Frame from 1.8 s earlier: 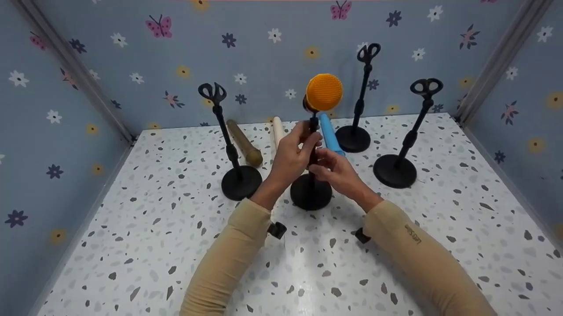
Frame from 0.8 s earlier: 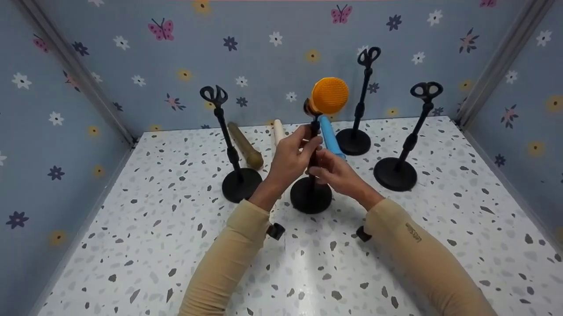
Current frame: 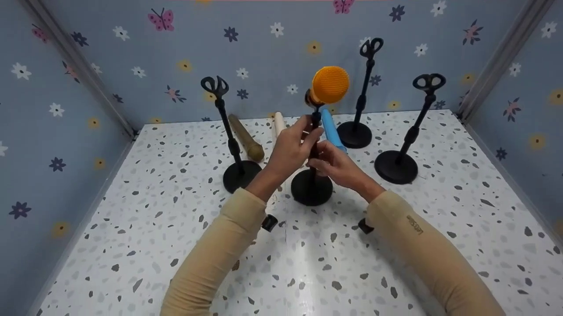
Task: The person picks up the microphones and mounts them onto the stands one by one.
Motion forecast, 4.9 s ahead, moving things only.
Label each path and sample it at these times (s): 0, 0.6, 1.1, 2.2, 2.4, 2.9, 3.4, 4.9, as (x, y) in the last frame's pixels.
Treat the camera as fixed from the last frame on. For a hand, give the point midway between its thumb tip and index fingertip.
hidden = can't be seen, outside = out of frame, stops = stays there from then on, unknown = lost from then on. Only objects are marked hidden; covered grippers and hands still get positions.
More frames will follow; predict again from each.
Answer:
orange microphone: (327, 87) (326, 86) (325, 87) (324, 72) (323, 65) (320, 52) (318, 47) (317, 49)
black microphone stand: (314, 157) (314, 157) (313, 156) (315, 143) (314, 137) (311, 125) stops
left hand: (315, 126) (299, 180) (300, 186) (302, 173) (302, 167) (299, 154) stops
right hand: (304, 152) (315, 181) (313, 185) (314, 171) (313, 165) (311, 154) (310, 149) (330, 136)

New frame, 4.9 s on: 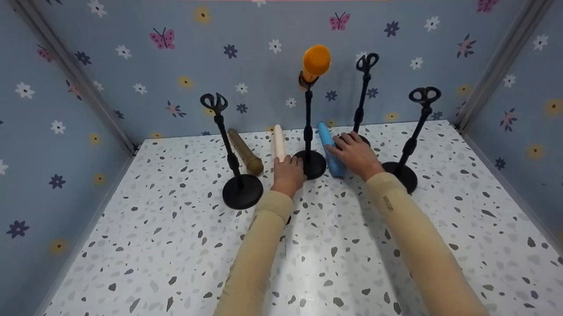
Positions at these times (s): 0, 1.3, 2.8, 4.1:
blue microphone: (331, 151) (336, 168) (390, 175) (431, 191)
left hand: (297, 163) (298, 163) (308, 168) (397, 156)
right hand: (329, 148) (327, 164) (381, 153) (421, 170)

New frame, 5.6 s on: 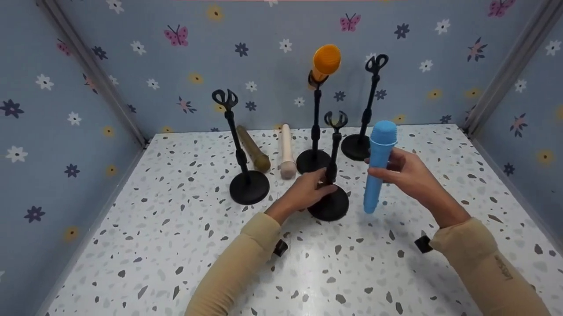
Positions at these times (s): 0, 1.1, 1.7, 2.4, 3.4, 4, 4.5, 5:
blue microphone: (378, 163) (370, 148) (408, 109) (384, 95) (339, 113) (334, 123) (342, 135) (347, 130)
black microphone stand: (333, 169) (321, 171) stops
left hand: (330, 179) (324, 161) (328, 151) (328, 134) (325, 127) (322, 127) (323, 134) (324, 142)
right hand: (362, 158) (350, 146) (377, 106) (347, 89) (317, 115) (314, 118) (320, 129) (327, 126)

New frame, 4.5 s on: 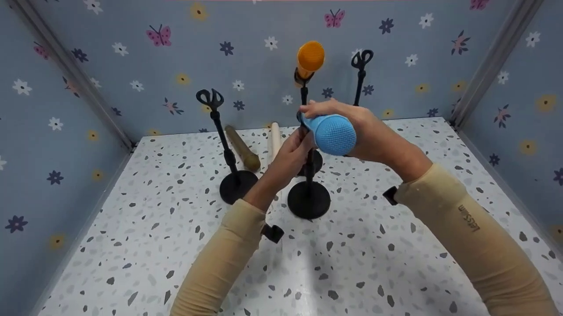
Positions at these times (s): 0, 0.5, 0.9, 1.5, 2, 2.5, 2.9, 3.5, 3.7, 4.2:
blue microphone: (329, 132) (333, 126) (326, 123) (319, 120) stops
left hand: (310, 131) (312, 139) (312, 140) (312, 141) (310, 138) (311, 140) (310, 147) stops
right hand: (306, 126) (312, 123) (307, 120) (302, 115) (303, 114) (302, 114) (320, 120) (324, 179) (314, 191) (305, 196)

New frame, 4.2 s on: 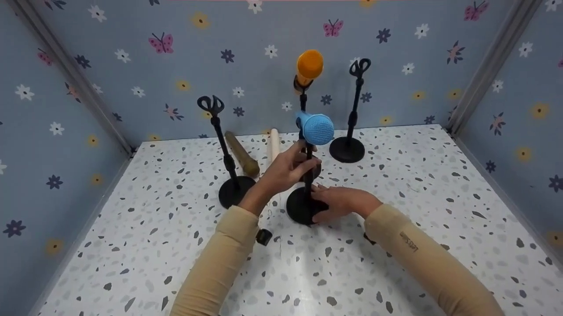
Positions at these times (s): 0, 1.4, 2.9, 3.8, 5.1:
blue microphone: (316, 127) (316, 127) (318, 126) (312, 136) (316, 139)
left hand: (310, 154) (309, 163) stops

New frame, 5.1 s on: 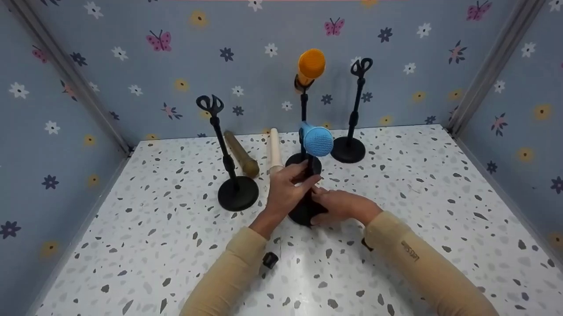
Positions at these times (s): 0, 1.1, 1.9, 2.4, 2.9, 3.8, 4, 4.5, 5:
left hand: (310, 167) (310, 173) (307, 172) (308, 167) (306, 172) (308, 175) (309, 174) (312, 176) (308, 178)

